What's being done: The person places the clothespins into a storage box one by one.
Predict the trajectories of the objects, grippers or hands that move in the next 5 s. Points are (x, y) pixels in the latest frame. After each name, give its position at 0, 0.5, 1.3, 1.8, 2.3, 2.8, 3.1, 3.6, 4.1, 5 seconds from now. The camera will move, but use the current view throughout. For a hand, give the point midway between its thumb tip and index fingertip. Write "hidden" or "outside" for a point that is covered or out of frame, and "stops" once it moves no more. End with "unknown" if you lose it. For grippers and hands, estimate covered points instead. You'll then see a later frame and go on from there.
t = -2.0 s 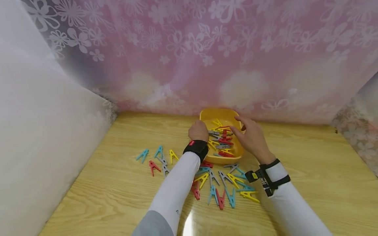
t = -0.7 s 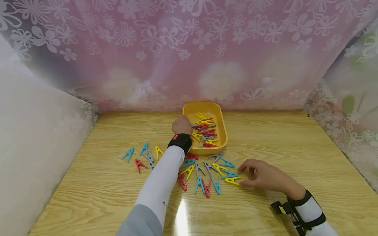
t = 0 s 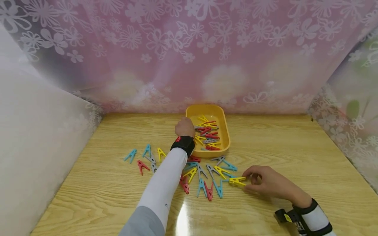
yellow clothespin: (237, 181) (238, 151) (223, 125) (199, 136) (199, 136) (199, 136) (199, 136) (199, 136) (199, 136) hidden
blue clothespin: (230, 167) (230, 167) (230, 167) (230, 167) (230, 167) (230, 167) (230, 167) (228, 164) (229, 163) (231, 135)
right hand: (245, 182) (245, 155) (232, 130) (221, 123) (235, 142) (233, 161) (230, 163) (226, 165) (228, 164) (228, 135)

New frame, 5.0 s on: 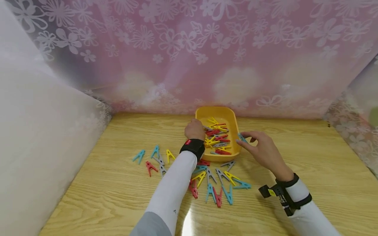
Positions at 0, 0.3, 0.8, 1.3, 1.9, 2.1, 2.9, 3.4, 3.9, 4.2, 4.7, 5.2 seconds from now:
blue clothespin: (243, 139) (234, 129) (223, 131) (223, 131) (223, 131) (223, 131) (223, 131) (223, 131) (223, 131) (223, 131) hidden hidden
blue clothespin: (243, 186) (243, 186) (243, 186) (243, 186) (243, 186) (243, 180) (244, 181) (250, 160) (246, 138) (240, 131) (231, 126) (222, 131)
right hand: (240, 138) (233, 128) (228, 125) (238, 150) (238, 178) (237, 180) (239, 182) (246, 161) (243, 139) (237, 132) (228, 125) (229, 133)

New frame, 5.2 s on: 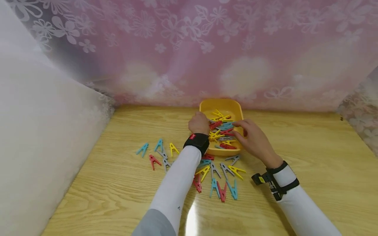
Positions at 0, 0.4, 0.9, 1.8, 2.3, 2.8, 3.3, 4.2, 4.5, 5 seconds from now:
yellow clothespin: (236, 171) (236, 171) (236, 171) (239, 168) (242, 143) (238, 130) (235, 117) (223, 119) (223, 119) hidden
right hand: (235, 129) (247, 142) (245, 169) (247, 173) (248, 149) (244, 134) (239, 120) (244, 135) (247, 143) (243, 161)

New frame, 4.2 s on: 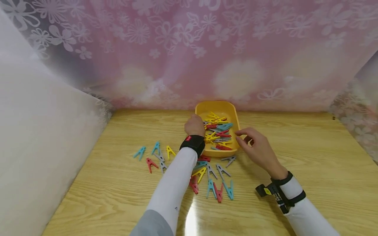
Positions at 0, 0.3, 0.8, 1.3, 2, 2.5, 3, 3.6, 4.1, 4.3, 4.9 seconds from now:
gray clothespin: (230, 160) (230, 160) (230, 160) (229, 162) (233, 167) (235, 169) (243, 162) (241, 135) (225, 120) (209, 127) (209, 127)
right hand: (238, 136) (241, 143) (238, 162) (230, 164) (231, 169) (233, 172) (237, 161) (238, 137) (225, 121) (224, 125) (234, 149)

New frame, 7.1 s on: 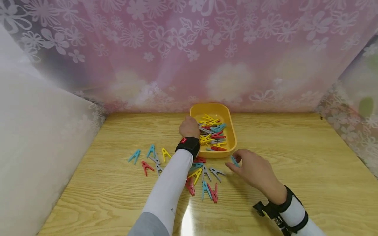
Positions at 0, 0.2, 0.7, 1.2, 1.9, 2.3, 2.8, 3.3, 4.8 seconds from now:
blue clothespin: (234, 162) (236, 151) (224, 130) (214, 126) (214, 126) hidden hidden hidden hidden
left hand: (194, 123) (194, 123) (194, 123) (194, 123) (194, 123) (195, 122) (190, 117) (149, 134) (136, 162)
right hand: (232, 163) (233, 151) (224, 131) (224, 113) (229, 115) (231, 118) stops

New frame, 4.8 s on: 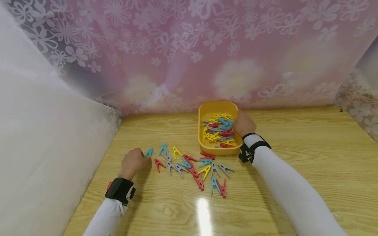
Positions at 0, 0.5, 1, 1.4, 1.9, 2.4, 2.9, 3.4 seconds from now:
blue clothespin: (149, 153) (161, 134) (197, 115) (225, 121) hidden hidden hidden hidden
left hand: (148, 161) (163, 141) (198, 123) (211, 114) (177, 127) (163, 141) (165, 150) (165, 153)

